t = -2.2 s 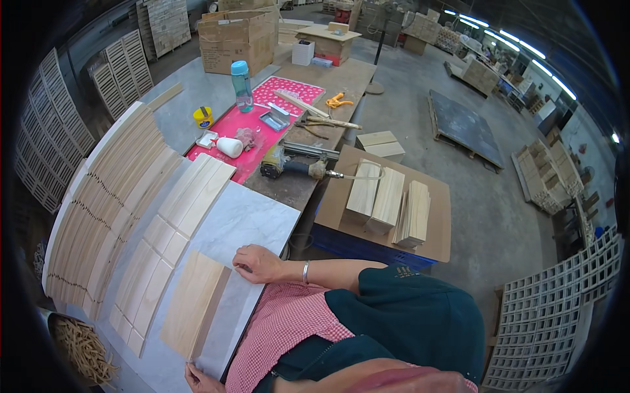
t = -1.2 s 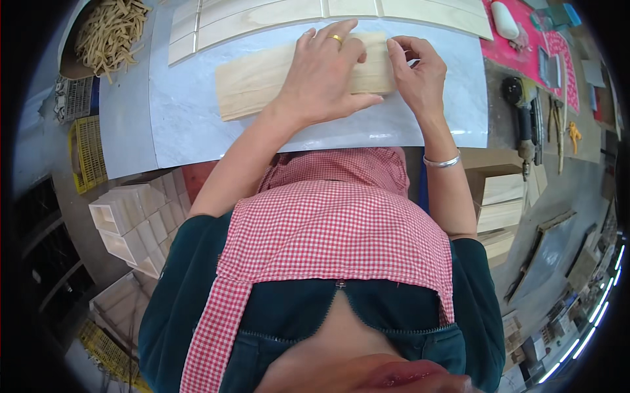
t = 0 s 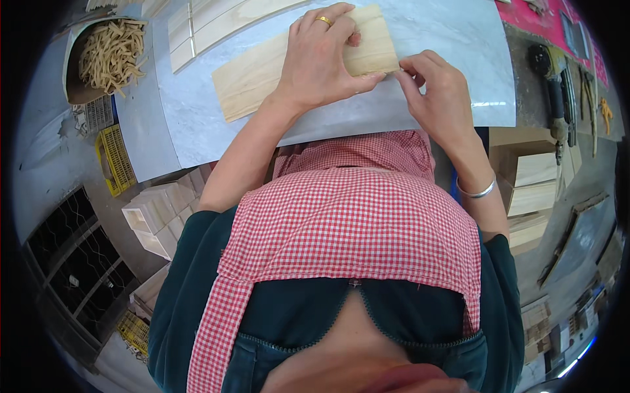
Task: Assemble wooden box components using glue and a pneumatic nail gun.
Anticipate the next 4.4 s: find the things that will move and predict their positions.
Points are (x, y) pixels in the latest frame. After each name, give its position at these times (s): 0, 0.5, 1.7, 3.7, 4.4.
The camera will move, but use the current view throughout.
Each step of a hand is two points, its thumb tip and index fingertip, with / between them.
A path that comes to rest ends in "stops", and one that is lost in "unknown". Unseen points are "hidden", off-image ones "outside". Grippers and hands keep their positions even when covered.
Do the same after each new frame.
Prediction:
pneumatic nail gun: (551, 84) (551, 84) (556, 66) (452, 62) (437, 10)
left hand: (382, 72)/(357, 37) (384, 73)/(356, 45) (387, 70)/(365, 39) (390, 67)/(371, 33) (393, 68)/(375, 27)
right hand: (407, 76)/(405, 70) (407, 77)/(407, 78) (548, 82)/(556, 86) (445, 76)/(461, 89) (427, 25)/(455, 47)

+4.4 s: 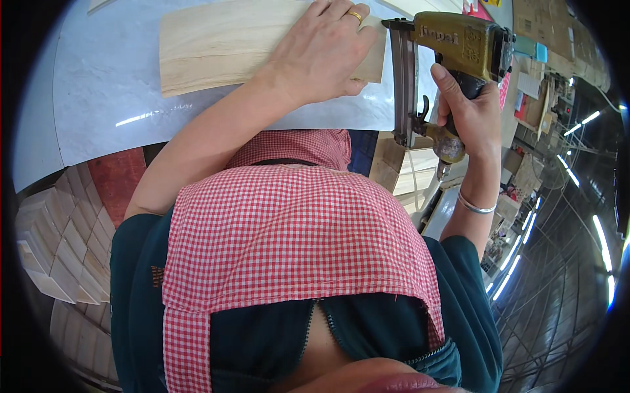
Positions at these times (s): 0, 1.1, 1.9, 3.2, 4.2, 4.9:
light wooden box with bottom panel: (271, 44) (342, 46) (355, 45) (339, 59) (324, 53) (307, 39)
pneumatic nail gun: (453, 69) (446, 165) (452, 165) (431, 144) (329, 169) (302, 129)
left hand: (365, 77)/(366, 37) (257, 85)/(256, 43) (279, 75)/(276, 45) (281, 90)/(274, 50) (281, 95)/(266, 48) (283, 96)/(269, 47)
right hand: (433, 70)/(437, 89) (408, 159)/(413, 152) (417, 156)/(421, 148) (414, 137)/(422, 130) (340, 166)/(354, 145) (337, 128)/(352, 111)

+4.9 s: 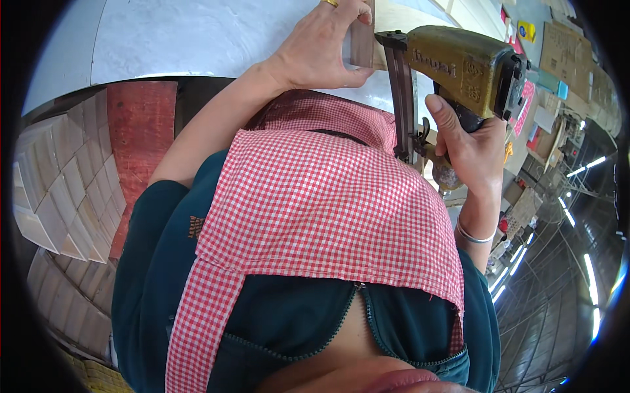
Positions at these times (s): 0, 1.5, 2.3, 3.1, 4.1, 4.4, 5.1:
light wooden box with bottom panel: (404, 28) (421, 42) (418, 45) (429, 49) outside (30, 217) (69, 261)
pneumatic nail gun: (451, 84) (499, 72) (495, 71) (515, 87) hidden hidden hidden
left hand: (366, 70)/(369, 23) (382, 52)/(352, 18) (412, 62)/(422, 39) (415, 64)/(430, 39) (193, 25)/outside unknown
right hand: (429, 104)/(436, 96) (491, 68)/(492, 81) (494, 71)/(494, 86) (511, 86)/(511, 97) (486, 92)/(493, 91) (477, 66)/(485, 63) (446, 31)/(454, 25)

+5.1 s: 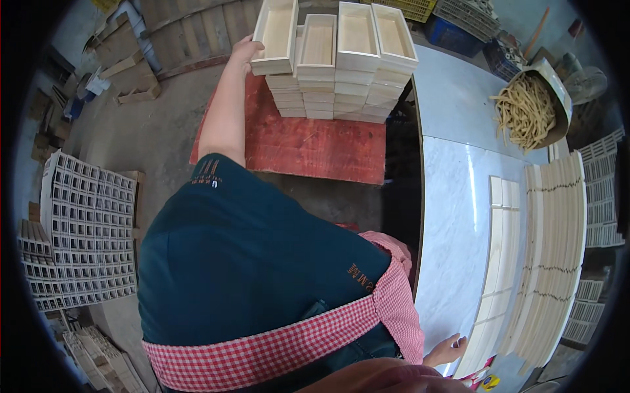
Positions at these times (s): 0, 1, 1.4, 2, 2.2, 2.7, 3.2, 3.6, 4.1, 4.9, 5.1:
light wooden box with bottom panel: (276, 34) (281, 48) (266, 29) (457, 197) (455, 232) (456, 241) (458, 239) (460, 226) (449, 218) (450, 240) (450, 243)
pneumatic nail gun: hidden hidden hidden outside outside outside outside outside outside (453, 389) (476, 352)
left hand: (260, 48)/(259, 37) (262, 60)/(266, 51) (241, 50)/(246, 29) (419, 157)/(455, 176) (443, 200)/(462, 220) (451, 209)/(463, 229) (450, 206)/(465, 231) (456, 222)/(482, 214) (457, 281)/(484, 250) (450, 286)/(468, 257) (449, 289)/(464, 260)
right hand: (461, 336)/(465, 338) (460, 322)/(466, 323) (460, 320)/(466, 320) (481, 265)/(494, 267) (475, 277)/(483, 282) (473, 281)/(472, 288) (470, 282)/(472, 289) (452, 280)/(467, 282) (437, 368)/(444, 372) outside (457, 369)/(464, 369)

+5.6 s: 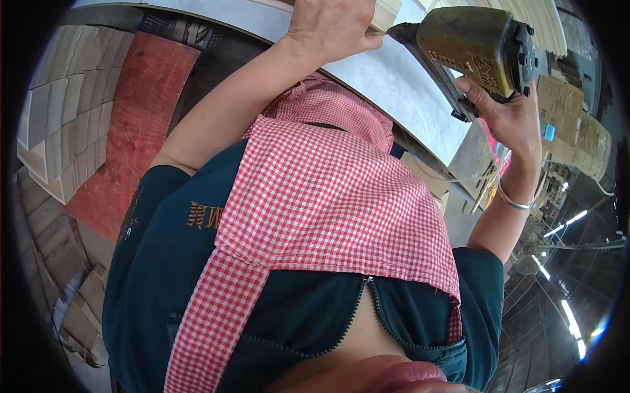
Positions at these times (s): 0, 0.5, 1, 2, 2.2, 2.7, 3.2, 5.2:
light wooden box with bottom panel: (348, 8) (380, 17) outside (33, 250) (32, 227) (29, 194) (33, 159) (33, 159)
pneumatic nail gun: (471, 61) (469, 59) (492, 109) hidden hidden hidden (485, 154) (485, 154)
grooved wooden strip that folds into a box frame: (446, 19) (446, 19) (446, 19) (446, 19) (446, 19) (446, 19) outside (418, 43)
right hand: (459, 84)/(470, 60) (455, 83)/(468, 64) (478, 132)/(486, 118) (487, 140)/(490, 141) (490, 131)/(491, 135) (481, 126)/(485, 119) (461, 70)/(468, 57) (378, 53)/(391, 53)

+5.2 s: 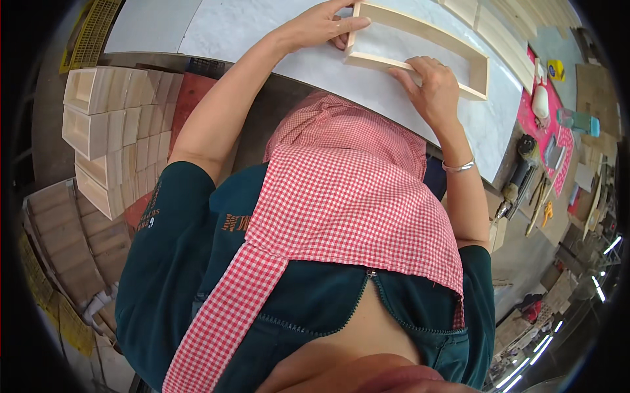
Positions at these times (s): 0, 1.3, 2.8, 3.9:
pneumatic nail gun: (525, 165) (525, 165) (474, 143) (473, 128)
grooved wooden strip that folds into a box frame: (417, 51) (421, 53) (460, 58) (464, 32)
left hand: (366, 41)/(367, 8) (351, 54)/(358, 7) (418, 72)/(401, 27) (411, 55)/(396, 33)
right hand: (392, 71)/(407, 69) (354, 71)/(348, 50) (446, 151)/(457, 142) (433, 151)/(462, 137)

